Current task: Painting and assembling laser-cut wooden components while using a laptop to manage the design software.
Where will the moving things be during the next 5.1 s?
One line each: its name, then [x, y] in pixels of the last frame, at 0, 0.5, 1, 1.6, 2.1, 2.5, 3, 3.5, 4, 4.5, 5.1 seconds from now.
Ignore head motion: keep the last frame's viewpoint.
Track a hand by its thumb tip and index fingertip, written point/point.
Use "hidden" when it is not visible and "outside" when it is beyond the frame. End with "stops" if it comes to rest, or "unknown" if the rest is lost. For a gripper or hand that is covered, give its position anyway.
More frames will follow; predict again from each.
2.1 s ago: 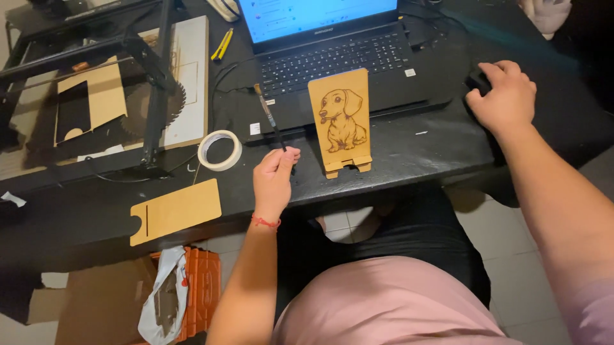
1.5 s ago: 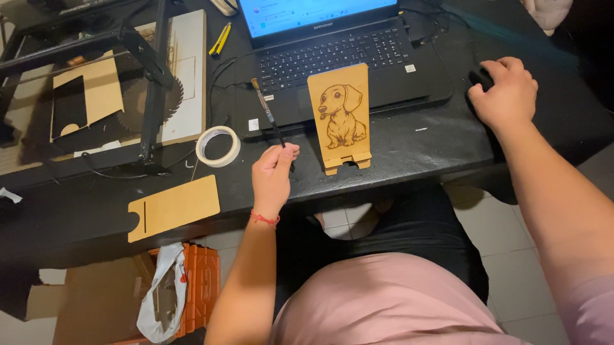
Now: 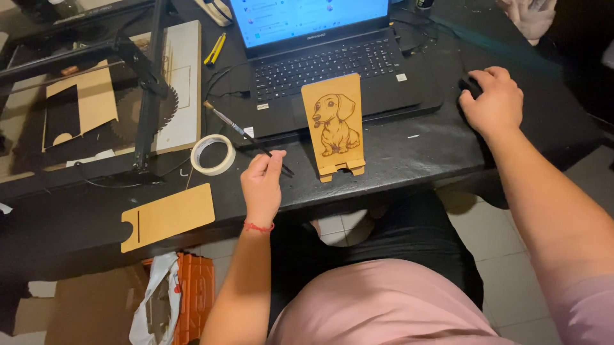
left hand: [276, 155]/[278, 177] [277, 154]/[288, 164] [277, 155]/[289, 160] [278, 155]/[289, 159] [278, 155]/[289, 156] [279, 155]/[290, 163] [279, 155]/[290, 156] [280, 156]/[289, 157] [280, 156]/[290, 162] [280, 155]/[290, 158] [279, 155]/[289, 166]

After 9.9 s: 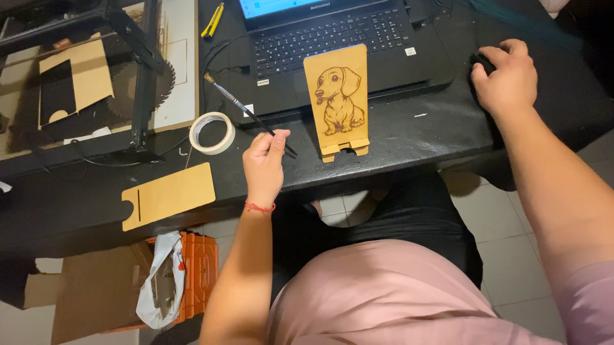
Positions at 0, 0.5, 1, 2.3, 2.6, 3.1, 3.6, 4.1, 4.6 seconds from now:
left hand: [279, 134]/[290, 139] [280, 134]/[289, 148] [281, 134]/[291, 144] [280, 134]/[290, 142] [280, 135]/[288, 148] [279, 134]/[289, 146] [279, 134]/[290, 142] [280, 134]/[290, 142] [280, 134]/[286, 153]

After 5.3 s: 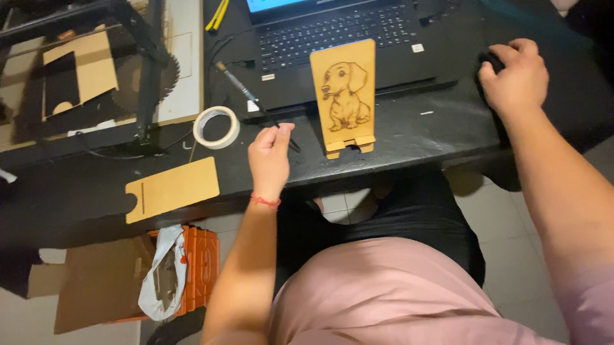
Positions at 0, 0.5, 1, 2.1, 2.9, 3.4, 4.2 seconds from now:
thin black paintbrush: [256, 104] [253, 119] [279, 126] [271, 126] [286, 129] [384, 100] [458, 50]
wooden phone stand with dog engraving: [345, 99] [345, 99] [345, 99] [345, 99] [349, 99] outside outside
left hand: [284, 128]/[294, 133] [271, 130]/[284, 140] [285, 164]/[259, 180] [274, 161]/[262, 176] [292, 146]/[290, 145] [356, 124]/[355, 118] [450, 83]/[429, 93]
right hand: [487, 65]/[492, 49] [486, 64]/[491, 51] [489, 66]/[494, 49] [493, 65]/[496, 50] [381, 120]/[379, 120] outside outside

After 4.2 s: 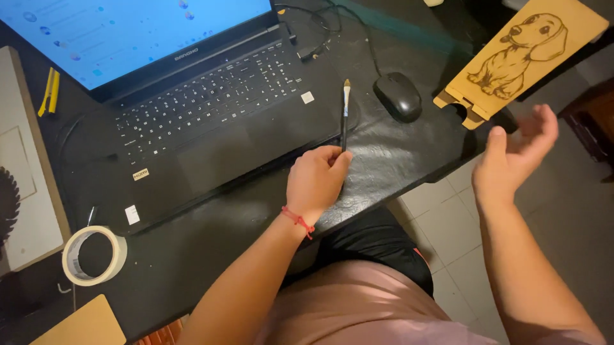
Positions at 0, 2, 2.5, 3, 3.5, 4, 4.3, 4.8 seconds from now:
black computer mouse: [397, 97] [397, 97] [397, 97] [397, 97] [397, 97] [397, 97] [397, 94] [375, 101]

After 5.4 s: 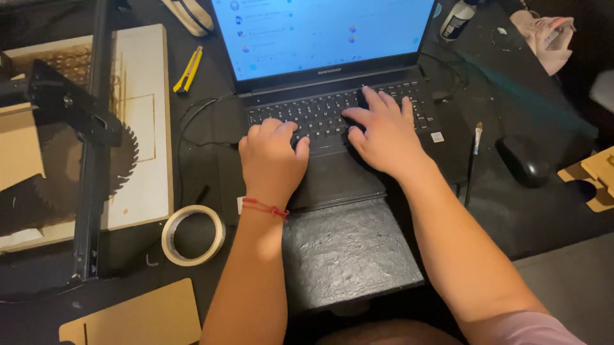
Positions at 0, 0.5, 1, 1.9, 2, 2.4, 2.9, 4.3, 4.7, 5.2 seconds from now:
left hand: [304, 139]/[293, 128] [302, 140]/[293, 126] [304, 141]/[294, 127] [304, 141]/[294, 128] [303, 140]/[293, 127] [304, 141]/[295, 128] [305, 141]/[297, 127] [305, 142]/[298, 126] [305, 143]/[313, 139] [305, 140]/[301, 126]
right hand: [353, 131]/[348, 117] [389, 123]/[368, 126] [379, 128]/[365, 132] [366, 131]/[354, 112] [360, 130]/[348, 114] [366, 122]/[352, 117] [363, 126]/[353, 129] [367, 124]/[354, 114] [361, 129]/[344, 122] [358, 130]/[345, 132]

